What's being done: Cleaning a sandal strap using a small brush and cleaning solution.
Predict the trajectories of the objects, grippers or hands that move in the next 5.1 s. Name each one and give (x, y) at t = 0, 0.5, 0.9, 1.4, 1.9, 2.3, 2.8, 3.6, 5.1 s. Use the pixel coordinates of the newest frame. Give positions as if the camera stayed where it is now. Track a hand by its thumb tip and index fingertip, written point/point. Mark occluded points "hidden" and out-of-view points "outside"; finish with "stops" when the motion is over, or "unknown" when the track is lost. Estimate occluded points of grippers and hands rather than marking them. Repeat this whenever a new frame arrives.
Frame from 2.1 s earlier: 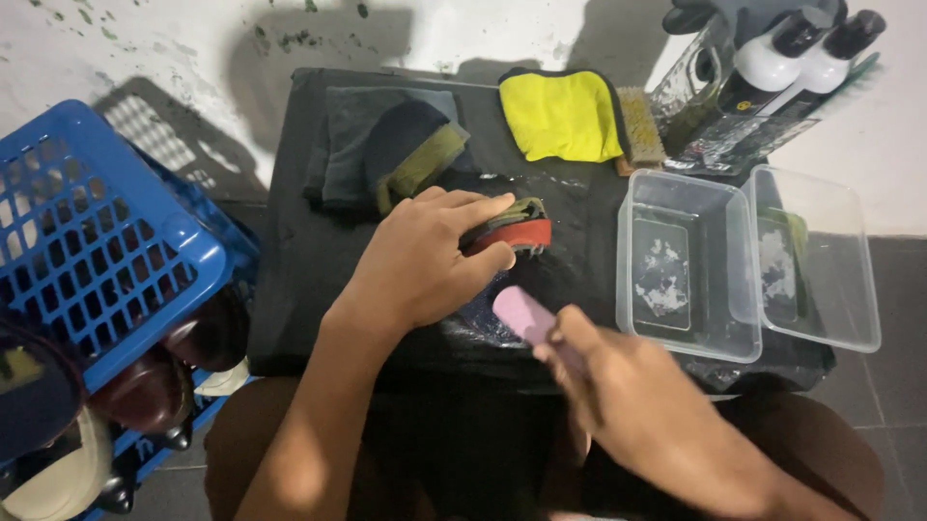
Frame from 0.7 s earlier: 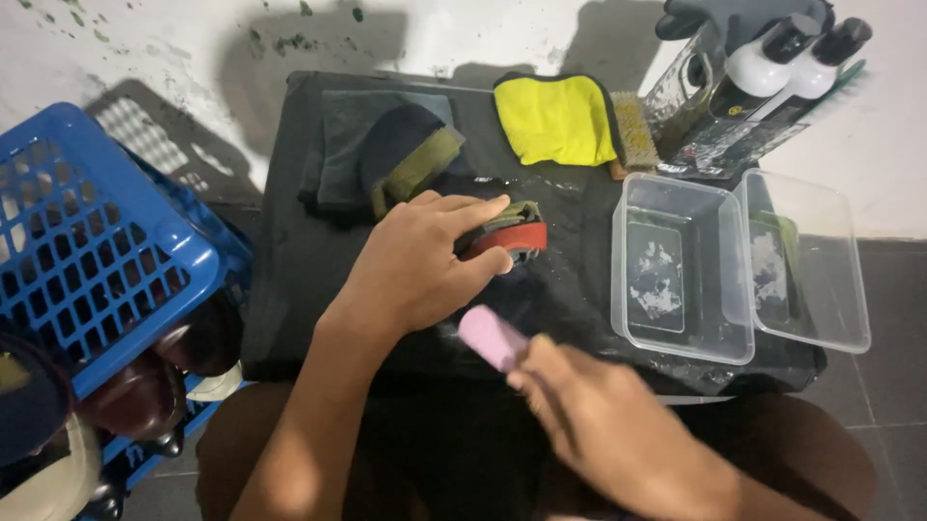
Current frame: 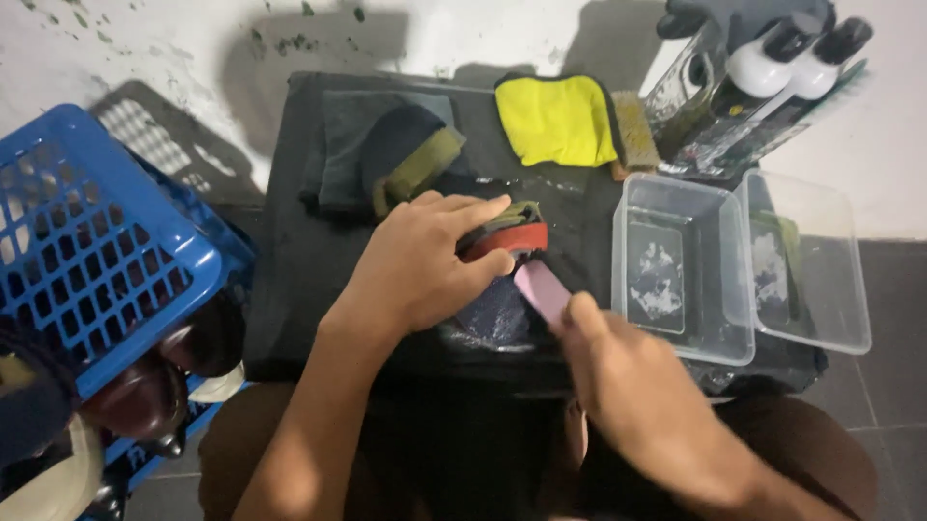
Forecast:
dark sandal with green and red straps: (450, 223) (453, 225) (451, 225) (455, 225) (465, 225) (457, 226) (456, 226) (466, 170) (491, 199)
small pink brush: (553, 304) (548, 306) (544, 313) (546, 318) (543, 342) (536, 342) (542, 311) (604, 238) (536, 265)
left hand: (506, 257)/(507, 198) (499, 248)/(505, 201) (495, 245)/(505, 204) (517, 255)/(505, 183) (449, 198)/(453, 166) (433, 197)/(406, 134) (431, 177)/(415, 131) (393, 172)/(369, 137) (501, 254)/(490, 226)
right hand: (560, 336)/(576, 339) (565, 339)/(578, 340) (580, 368)/(573, 356) (558, 356)/(572, 354) (546, 375)/(568, 369) (546, 375)/(550, 352) (551, 348)/(537, 304) (626, 282)/(620, 247) (552, 295)/(541, 288)

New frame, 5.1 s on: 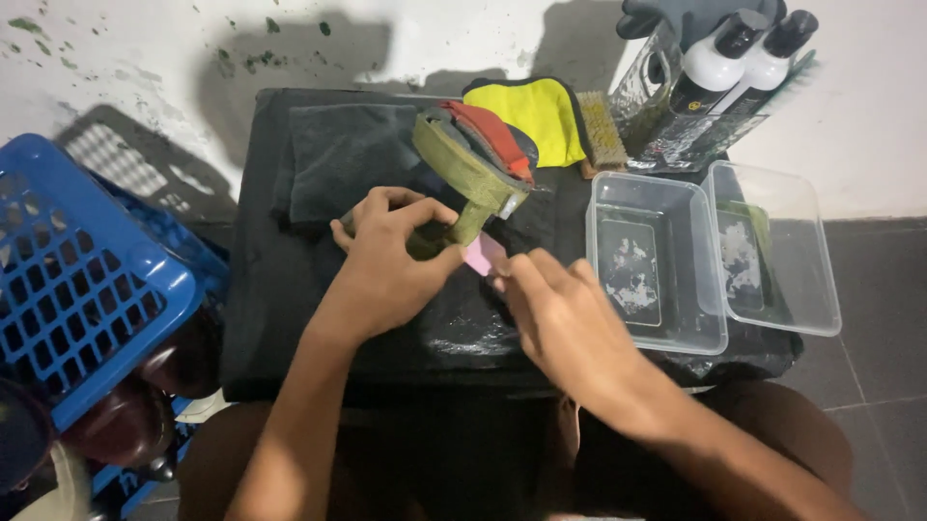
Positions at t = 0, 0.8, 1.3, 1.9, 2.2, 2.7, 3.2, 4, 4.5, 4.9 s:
small pink brush: (498, 265) (498, 267) (512, 250) (510, 251) (507, 256) (501, 257) (490, 275) (506, 247) (495, 257) (504, 245)
left hand: (464, 256)/(452, 229) (461, 246)/(457, 231) (453, 248)/(447, 237) (450, 265)/(435, 232) (444, 271)/(433, 231) (450, 273)/(439, 235) (443, 271)/(440, 233) stops
right hand: (516, 294)/(505, 288) (509, 291)/(504, 288) (522, 276)/(514, 271) (515, 276)/(512, 262) (514, 288)/(510, 276) (519, 285)/(510, 259) (496, 305)/(488, 271) (505, 273)/(498, 253) (491, 284)/(485, 269) (498, 264)/(499, 249)

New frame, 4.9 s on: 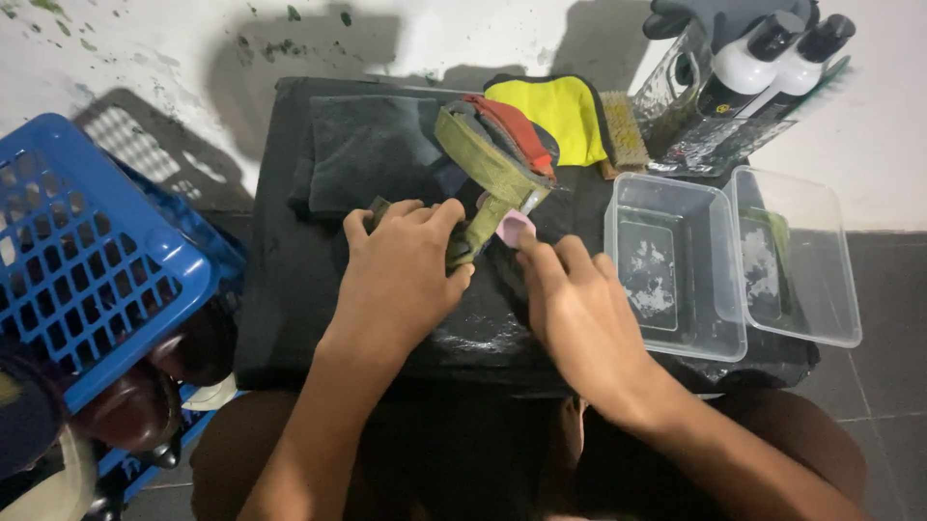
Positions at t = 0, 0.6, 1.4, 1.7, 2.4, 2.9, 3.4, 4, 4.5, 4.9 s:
dark sandal with green and red straps: (468, 198) (473, 197) (477, 175) (491, 175) (522, 204) (511, 193) (511, 210) stops
small pink brush: (527, 242) (535, 246) (584, 257) (611, 236) (574, 264) (667, 249) (589, 246) (565, 241) (545, 248) (562, 220)
left hand: (460, 266)/(461, 229) (494, 245)/(464, 222) (482, 181)/(486, 108) (470, 135)/(431, 50) (521, 195)/(480, 157) (543, 235)/(475, 161) (487, 237)/(472, 186) (484, 258)/(470, 199) (483, 265)/(456, 197) (497, 263)/(462, 199)
right hand: (521, 261)/(521, 246) (531, 267)/(530, 249) (592, 284)/(591, 250) (621, 270)/(621, 234) (575, 289)/(566, 244) (673, 265)/(680, 259) (602, 273)/(600, 236) (571, 275)/(567, 267) (550, 279)/(546, 277) (573, 241)/(566, 242)

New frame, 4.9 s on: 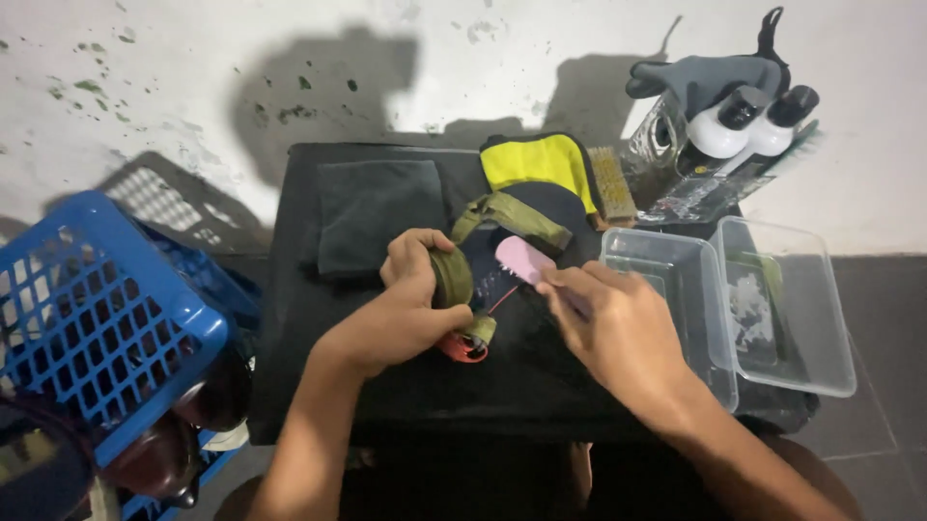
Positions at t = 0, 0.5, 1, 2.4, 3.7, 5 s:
small pink brush: (540, 274) (519, 292) (538, 262) (511, 294) (545, 280) (524, 276)
right hand: (551, 293)/(545, 294) (521, 313)/(519, 315) (540, 290)/(535, 291) (509, 306)/(502, 310) (559, 306)/(548, 291) (544, 299)/(532, 282)

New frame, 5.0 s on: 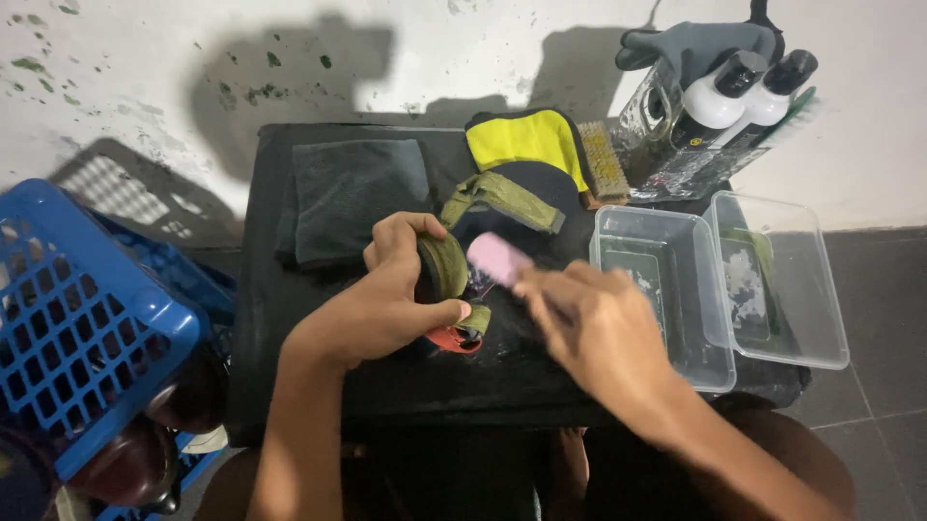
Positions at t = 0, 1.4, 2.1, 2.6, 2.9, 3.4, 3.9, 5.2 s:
small pink brush: (517, 271) (519, 243) (506, 242) (487, 257) (508, 237) (483, 270) (503, 236) (513, 252)
right hand: (539, 294)/(525, 277) (526, 260)/(520, 242) (527, 273)/(509, 236) (501, 281)/(478, 255) (523, 277)/(503, 243) (502, 299)/(475, 264) (514, 261)/(501, 223) (520, 282)/(518, 256)

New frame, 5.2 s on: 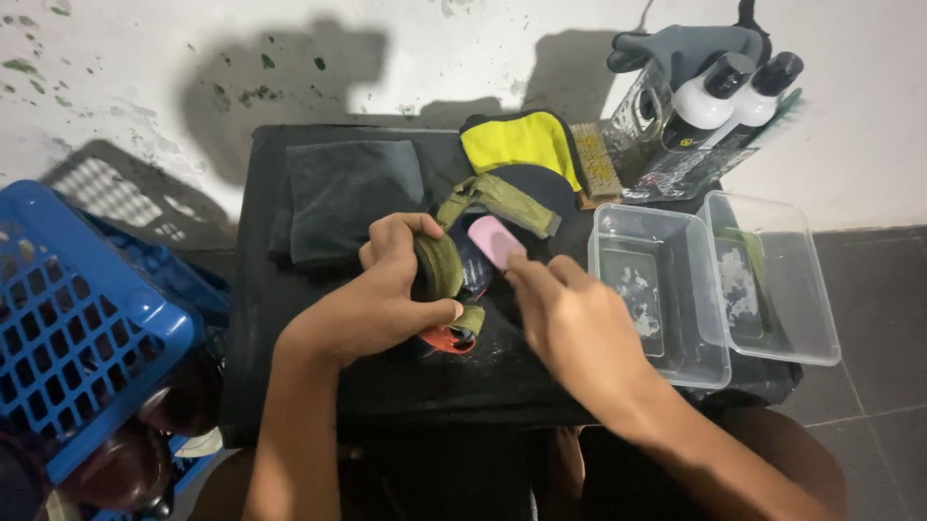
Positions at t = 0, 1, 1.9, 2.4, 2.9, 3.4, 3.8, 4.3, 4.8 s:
small pink brush: (508, 255) (488, 287) (509, 257) (489, 286) (506, 251) (500, 269) (501, 250) (510, 239) (477, 265)
right hand: (516, 285)/(513, 259) (503, 311)/(483, 276) (533, 284)/(517, 265) (498, 301)/(471, 279) (511, 309)/(490, 271) (496, 292)/(510, 275) (506, 314)/(504, 250) (520, 284)/(512, 235) (499, 324)/(479, 268)

